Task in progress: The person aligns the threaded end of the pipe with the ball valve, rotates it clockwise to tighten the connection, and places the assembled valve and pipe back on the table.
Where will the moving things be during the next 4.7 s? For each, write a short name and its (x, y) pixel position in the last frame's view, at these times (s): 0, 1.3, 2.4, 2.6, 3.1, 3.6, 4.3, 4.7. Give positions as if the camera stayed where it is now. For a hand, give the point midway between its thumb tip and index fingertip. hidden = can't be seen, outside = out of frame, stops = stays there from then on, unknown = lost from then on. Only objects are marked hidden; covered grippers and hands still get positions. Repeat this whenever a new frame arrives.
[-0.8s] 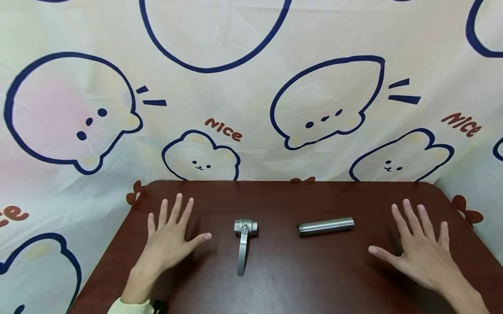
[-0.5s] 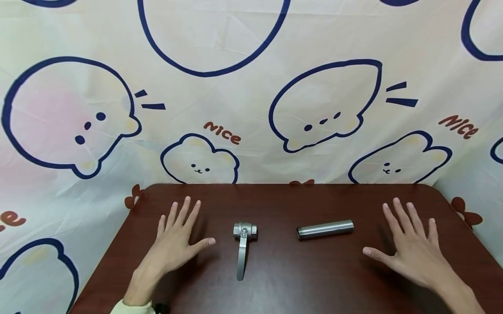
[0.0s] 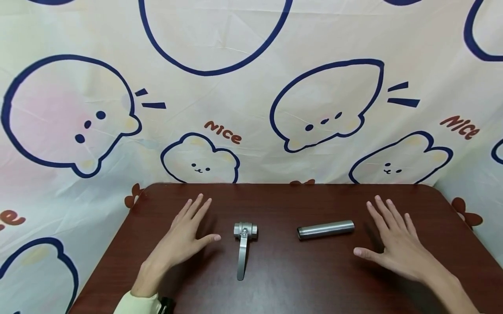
steel ball valve with lever handle: (244, 233) (244, 233) (244, 233) (245, 232) (242, 234) (241, 228) (245, 215) (247, 212)
threaded steel pipe: (326, 229) (326, 229) (326, 229) (326, 229) (325, 231) (326, 228) (329, 218) (328, 215)
left hand: (210, 217) (233, 220) (240, 229) (239, 229) (237, 230) (236, 224) (241, 213) (243, 210)
right hand: (356, 223) (336, 225) (323, 227) (321, 228) (323, 229) (324, 225) (329, 218) (327, 216)

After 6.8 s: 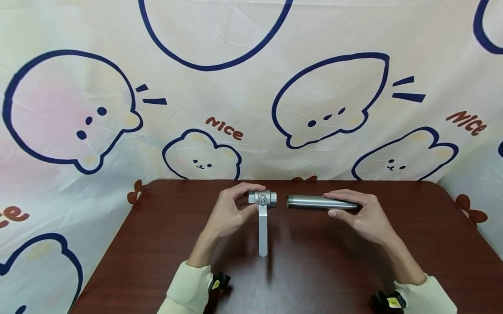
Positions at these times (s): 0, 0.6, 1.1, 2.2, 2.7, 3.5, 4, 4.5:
threaded steel pipe: (322, 203) (320, 202) (317, 201) (316, 201) (316, 202) (314, 198) stops

